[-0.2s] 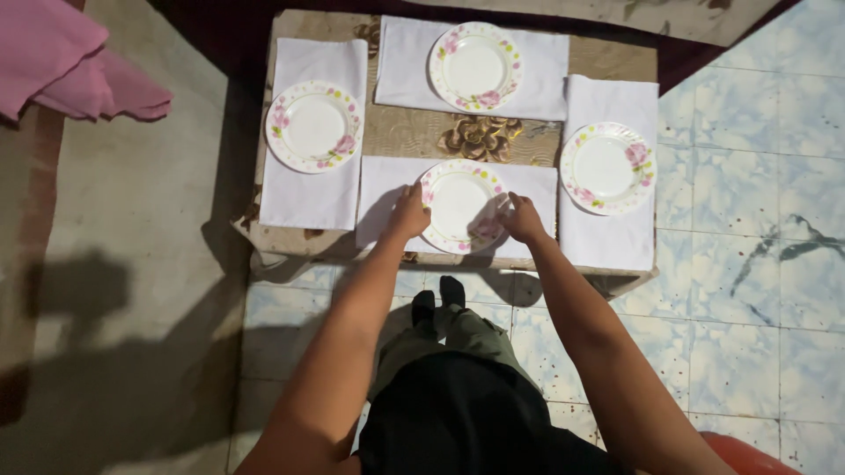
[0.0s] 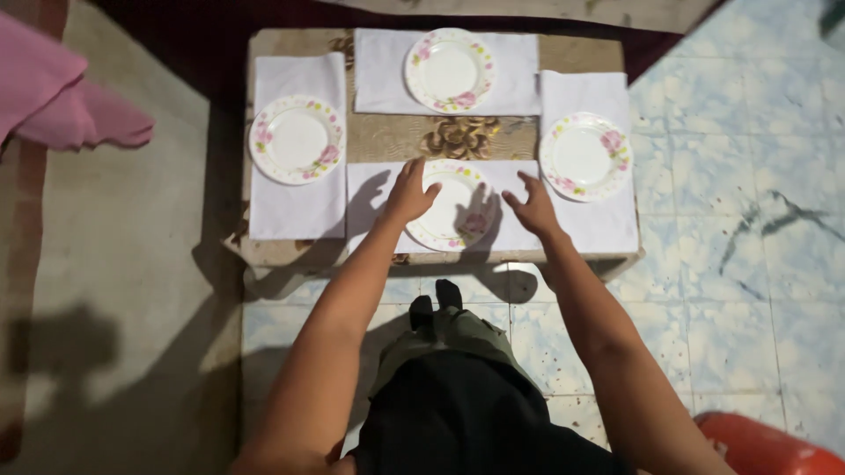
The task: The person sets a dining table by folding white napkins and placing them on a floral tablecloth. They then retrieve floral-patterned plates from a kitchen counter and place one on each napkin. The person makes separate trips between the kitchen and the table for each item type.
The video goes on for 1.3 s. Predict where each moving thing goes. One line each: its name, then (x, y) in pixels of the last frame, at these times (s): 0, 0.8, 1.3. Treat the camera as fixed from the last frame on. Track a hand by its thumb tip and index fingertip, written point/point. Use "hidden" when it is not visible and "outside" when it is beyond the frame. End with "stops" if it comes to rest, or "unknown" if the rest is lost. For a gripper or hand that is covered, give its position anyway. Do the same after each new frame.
left hand: (440, 185)/(425, 158) (822, 360)/(830, 333) outside
right hand: (504, 193)/(520, 171) (810, 399)/outside outside

